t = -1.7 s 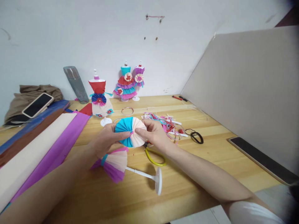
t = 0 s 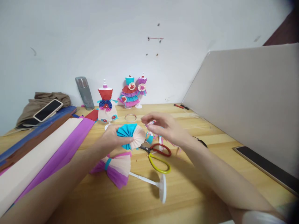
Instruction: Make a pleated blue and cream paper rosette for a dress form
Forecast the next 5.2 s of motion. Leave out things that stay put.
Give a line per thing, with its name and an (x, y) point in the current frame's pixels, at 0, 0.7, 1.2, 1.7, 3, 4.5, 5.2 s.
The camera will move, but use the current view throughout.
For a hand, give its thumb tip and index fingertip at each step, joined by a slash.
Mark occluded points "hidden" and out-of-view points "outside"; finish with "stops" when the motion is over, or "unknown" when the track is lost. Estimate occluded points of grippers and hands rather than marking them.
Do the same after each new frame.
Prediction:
blue and cream pleated paper rosette: (131, 136) (131, 140) (134, 142) (128, 132) (131, 134) (138, 132) (121, 121)
scissors with red and yellow handles: (154, 153) (154, 153) (154, 153) hidden (148, 121) (153, 119) (152, 123)
left hand: (137, 140)/(134, 137) (133, 143)/(129, 141) (138, 147)/(134, 141) (133, 132)/(133, 128) (136, 133)/(135, 128) unknown
right hand: (143, 128)/(140, 125) (134, 133)/(130, 124) (132, 131)/(135, 133) unknown

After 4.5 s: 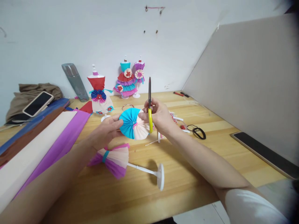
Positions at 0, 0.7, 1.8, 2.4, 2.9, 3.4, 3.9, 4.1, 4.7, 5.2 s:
blue and cream pleated paper rosette: (134, 124) (114, 114) (109, 109) (109, 109) (109, 109) (110, 109) (112, 111) (112, 112) (113, 112) (124, 118)
scissors with red and yellow handles: (150, 110) (150, 114) (142, 124) (142, 123) (141, 123) (140, 123) (141, 122) (141, 123) (158, 109) (155, 109)
right hand: (137, 115)/(146, 108) (139, 124)/(142, 113) (137, 128)/(135, 109) (138, 127)/(137, 112) (141, 123)/(137, 116) (137, 127)/(137, 117) (139, 123)/(139, 118) (140, 123)/(140, 119) (145, 112)/(152, 107) (146, 109)/(145, 108)

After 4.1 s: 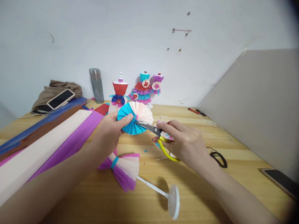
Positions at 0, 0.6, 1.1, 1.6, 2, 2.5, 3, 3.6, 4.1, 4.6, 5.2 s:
blue and cream pleated paper rosette: (135, 118) (136, 118) (145, 125) (148, 138) (144, 132) (147, 134) (139, 121) (140, 123) (148, 139) (148, 142) (150, 150)
scissors with red and yellow handles: (161, 134) (184, 123) (181, 123) (176, 128) (172, 128) (173, 129) (165, 134) (165, 134) (171, 130) (171, 133) (166, 137)
left hand: (139, 113)/(138, 116) (139, 114)/(137, 114) (146, 123)/(144, 123) (156, 141)/(153, 138) (153, 130)/(150, 127) (155, 133)/(153, 131) (141, 119)/(140, 118) (144, 121)/(142, 119) (154, 140)/(151, 133) unknown
right hand: (157, 133)/(157, 129) (167, 124)/(173, 120) (169, 121)/(166, 120) (158, 134)/(157, 123) (155, 135)/(153, 125) (156, 133)/(154, 124) (162, 132)/(153, 137) (159, 131)/(153, 136) (157, 134)/(155, 124) (156, 136)/(154, 126) (152, 144)/(147, 130)

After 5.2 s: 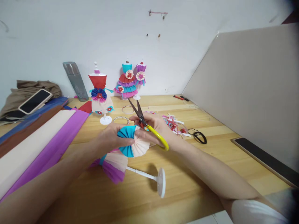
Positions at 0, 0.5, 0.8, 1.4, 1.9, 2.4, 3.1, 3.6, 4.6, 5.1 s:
blue and cream pleated paper rosette: (134, 141) (134, 128) (133, 124) (126, 126) (131, 133) (129, 133) (130, 126) (129, 127) (106, 159) (107, 159)
scissors with red and yellow handles: (146, 126) (155, 116) (158, 112) (154, 145) (153, 150) stops
left hand: (137, 144)/(131, 143) (131, 121)/(135, 120) (133, 130)/(132, 127) (112, 129)/(122, 127) (119, 135)/(127, 134) (120, 127)/(128, 121) (130, 122)/(128, 128) unknown
right hand: (134, 135)/(129, 121) (140, 119)/(139, 109) (142, 113)/(143, 106) (158, 148)/(152, 141) (141, 124)/(139, 131) (133, 132)/(131, 129) (134, 128)/(134, 123) (132, 128)/(133, 123) (107, 155)/(109, 153) (106, 156)/(104, 155)

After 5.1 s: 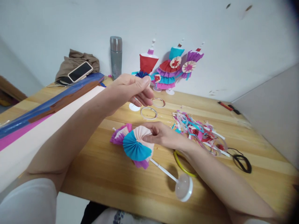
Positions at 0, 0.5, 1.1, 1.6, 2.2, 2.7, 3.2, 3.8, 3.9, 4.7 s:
blue and cream pleated paper rosette: (138, 143) (140, 150) stops
thin white tape roll: (149, 113) (149, 113) (149, 113) (149, 113) (150, 112) (156, 110) (157, 113) (162, 115) (164, 112) (171, 111)
left hand: (151, 76)/(152, 94) (153, 81)/(154, 103) (155, 89)/(155, 105) (148, 102)/(142, 110) (150, 109)/(141, 116) (146, 111)/(147, 113) (149, 113)/(145, 116) (157, 119)/(154, 121) (160, 115)/(154, 116) (166, 111)/(156, 113)
right hand: (139, 140)/(134, 138) (145, 146)/(135, 136) (155, 134)/(149, 127) (181, 121)/(176, 121) (160, 120)/(150, 114) (162, 118)/(156, 117) (163, 121)/(156, 118) (168, 119)/(163, 117) (182, 110)/(175, 105) (182, 110)/(182, 107)

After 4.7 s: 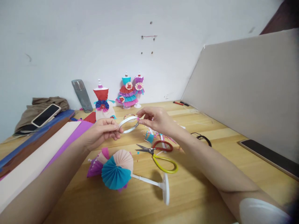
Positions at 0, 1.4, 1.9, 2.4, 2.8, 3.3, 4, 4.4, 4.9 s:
thin white tape roll: (129, 124) (131, 124) (131, 123) (130, 123) (130, 121) (132, 124) (135, 128) (132, 122) (134, 122)
left hand: (122, 126)/(117, 131) (121, 126)/(115, 130) (123, 127)/(120, 130) (121, 126)/(118, 129) (122, 125)/(119, 128) (127, 131)/(124, 134) (130, 135)/(127, 139) (125, 128)/(122, 132) (125, 127)/(121, 131)
right hand: (138, 121)/(137, 118) (143, 118)/(143, 122) (146, 112)/(146, 120) (142, 122)/(141, 123) (144, 115)/(146, 123) (134, 125)/(132, 121) (139, 117)/(142, 127) (153, 117)/(148, 113) (139, 125)/(140, 126)

